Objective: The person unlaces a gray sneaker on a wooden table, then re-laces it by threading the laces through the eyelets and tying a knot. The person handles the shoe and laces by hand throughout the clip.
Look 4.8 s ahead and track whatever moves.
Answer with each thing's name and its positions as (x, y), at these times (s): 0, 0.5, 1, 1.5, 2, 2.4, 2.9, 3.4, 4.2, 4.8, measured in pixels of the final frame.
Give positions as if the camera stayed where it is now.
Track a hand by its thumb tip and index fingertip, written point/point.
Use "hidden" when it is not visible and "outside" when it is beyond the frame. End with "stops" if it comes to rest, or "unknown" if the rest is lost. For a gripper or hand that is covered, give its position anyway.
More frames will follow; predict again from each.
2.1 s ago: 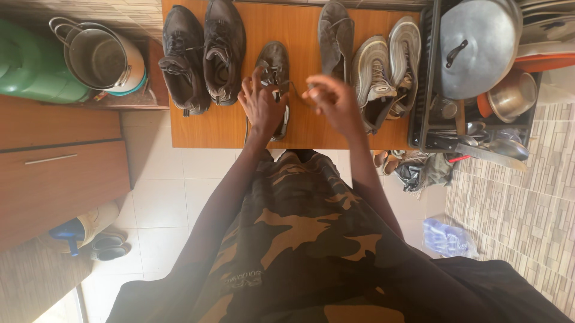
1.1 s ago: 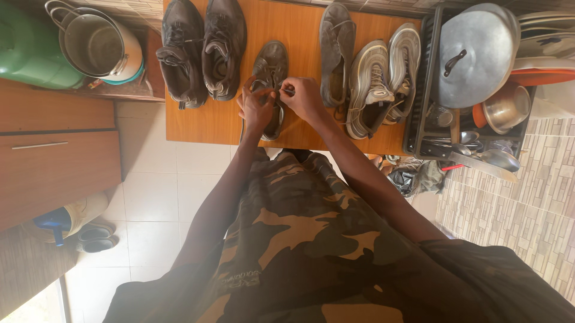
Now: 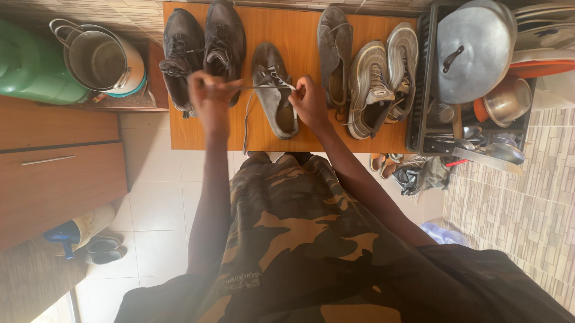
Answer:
gray suede sneaker: (274, 90) (283, 86) (306, 82) (306, 82) (306, 82) (306, 82) (306, 82) (309, 75) (302, 74) (303, 76)
gray shoelace: (261, 87) (261, 95) (284, 92) (316, 93) (291, 84) (282, 99) (298, 77) (300, 75) (299, 76) (303, 77)
left hand: (215, 83)/(211, 80) (175, 103)/(180, 99) (283, 105)/(284, 100) (270, 142)/(272, 138) (280, 109)/(284, 106) (264, 99)/(265, 94) (297, 85)/(299, 80) (298, 82)/(298, 77) (299, 80)/(296, 82) (305, 90)/(299, 74)
right hand: (293, 92)/(299, 90) (301, 86)/(309, 75) (311, 115)/(303, 112) (441, 81)/(433, 81) (297, 133)/(290, 120) (309, 97)/(301, 96) (312, 84)/(308, 81) (307, 86)/(309, 78) (311, 87)/(301, 81) (306, 84)/(304, 85)

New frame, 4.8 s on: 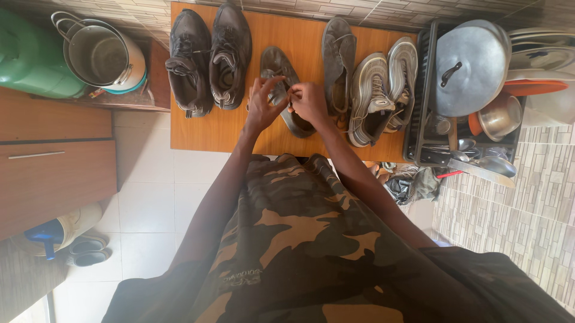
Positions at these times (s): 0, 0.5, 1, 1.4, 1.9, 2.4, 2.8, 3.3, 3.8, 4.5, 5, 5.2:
gray shoelace: (287, 87) (296, 88) (327, 90) (283, 99) (261, 122) (286, 78) (286, 78) (286, 78) (307, 84) (326, 98) (282, 86) (278, 85)
left hand: (288, 100)/(283, 85) (288, 104)/(279, 91) (289, 105)/(288, 88) (271, 95)/(286, 93) (217, 120)/(220, 118) (287, 118)/(272, 87) (272, 103)/(263, 81) (278, 104)/(263, 79) (276, 92)/(274, 95) (281, 94)/(276, 89) (273, 85)/(273, 85) (273, 85)/(274, 86)
right hand: (289, 94)/(288, 96) (316, 77)/(316, 83) (419, 44)/(427, 41) (285, 99)/(284, 97) (301, 126)/(313, 105) (296, 110)/(306, 95) (307, 96)/(305, 85) (298, 96)/(303, 106) (333, 80)/(328, 95) (430, 51)/(430, 58) (295, 95)/(285, 92) (290, 88)/(278, 86)

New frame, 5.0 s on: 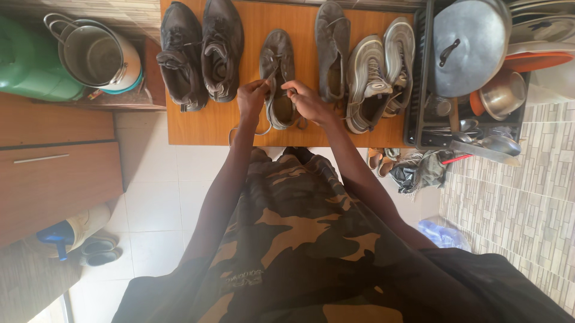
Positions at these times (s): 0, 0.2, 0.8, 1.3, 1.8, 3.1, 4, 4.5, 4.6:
gray shoelace: (277, 83) (274, 82) (272, 82) (273, 83) (266, 78) (255, 86) (270, 94) (271, 85) (270, 83)
left hand: (268, 82)/(268, 82) (269, 82)/(269, 83) (270, 84)/(270, 84) (270, 86)/(271, 82) (236, 70)/(236, 61) (245, 122)/(245, 114) (276, 108)/(272, 93) (275, 90)/(273, 90) (276, 89)/(275, 89)
right hand: (290, 91)/(281, 89) (285, 84)/(274, 83) (273, 83)/(275, 82) (275, 83)/(278, 84) (285, 105)/(299, 73) (297, 84)/(301, 78) (285, 100)/(284, 101) (288, 91)/(294, 77) (284, 89)/(288, 78)

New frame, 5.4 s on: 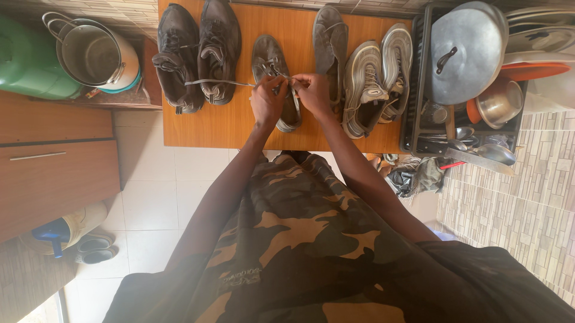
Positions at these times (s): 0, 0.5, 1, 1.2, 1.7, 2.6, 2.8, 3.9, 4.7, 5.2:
gray suede sneaker: (275, 82) (277, 81) (276, 81) (277, 79) (277, 79) (295, 88) (296, 90) (293, 82) (287, 79) (281, 82)
gray shoelace: (277, 79) (280, 77) (284, 80) (289, 78) (318, 73) (310, 115) (313, 112) (297, 72) stops
left hand: (287, 81)/(285, 78) (287, 82)/(285, 79) (285, 85)/(284, 81) (286, 98)/(275, 80) (278, 94)/(256, 86) (221, 121)/(233, 122) (282, 119)/(266, 120) (281, 96)/(272, 96) (280, 95)/(267, 83) (274, 96)/(262, 92)
right hand: (293, 79)/(291, 79) (293, 81)/(290, 79) (292, 82)/(291, 83) (305, 69)/(304, 68) (427, 19)/(430, 22) (310, 101)/(314, 96) (311, 103)/(317, 90) (307, 91)/(310, 74) (305, 89)/(310, 78) (302, 96)/(299, 96)

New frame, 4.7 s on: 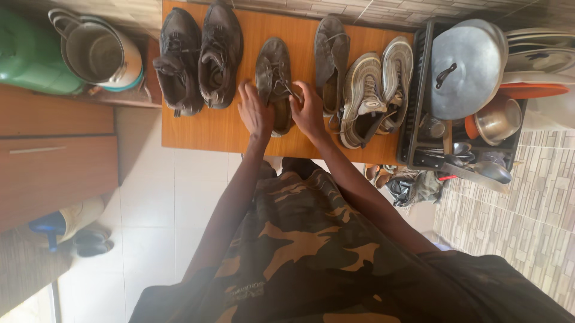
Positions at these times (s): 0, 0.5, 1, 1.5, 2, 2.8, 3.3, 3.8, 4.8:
gray shoelace: (277, 75) (277, 75) (277, 75) (272, 94) (269, 131) (286, 131) (277, 124) (286, 112) (278, 105)
left hand: (267, 99)/(254, 87) (261, 100)/(249, 96) (263, 97)/(248, 100) (235, 121)/(242, 126) (293, 155)/(298, 155) (272, 144)/(268, 137) (272, 132)/(271, 127) (285, 119)/(283, 113) (279, 131)/(281, 131)
right hand: (291, 95)/(296, 85) (288, 102)/(286, 101) (284, 114)/(278, 94) (305, 120)/(302, 122) (281, 155)/(274, 146) (295, 137)/(291, 134) (292, 139)/(287, 122) (294, 129)/(297, 111) (296, 113)/(300, 92)

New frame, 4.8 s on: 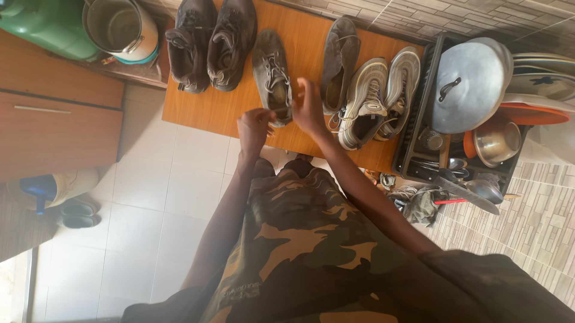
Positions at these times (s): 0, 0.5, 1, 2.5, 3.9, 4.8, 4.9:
gray suede sneaker: (272, 77) (262, 69) (268, 76) (261, 52) stops
gray shoelace: (273, 88) (260, 48) stops
gray suede sneaker: (340, 65) (340, 65) (340, 65) (336, 67) (285, 88) stops
gray shoelace: (344, 40) (344, 40) (344, 40) (344, 40) (375, 92) (321, 90) (312, 90)
left hand: (270, 114)/(273, 114) (261, 90)/(248, 79) (256, 91)/(248, 79) (318, 87)/(320, 55) (319, 119)/(323, 121) (265, 65)/(269, 55) (294, 74)/(301, 64)
right hand: (291, 99)/(297, 78) (273, 105)/(286, 84) (272, 87)/(279, 87) (338, 59)/(356, 37) (503, 30)/(490, 42) (421, 72)/(423, 65) (344, 83)/(341, 75)

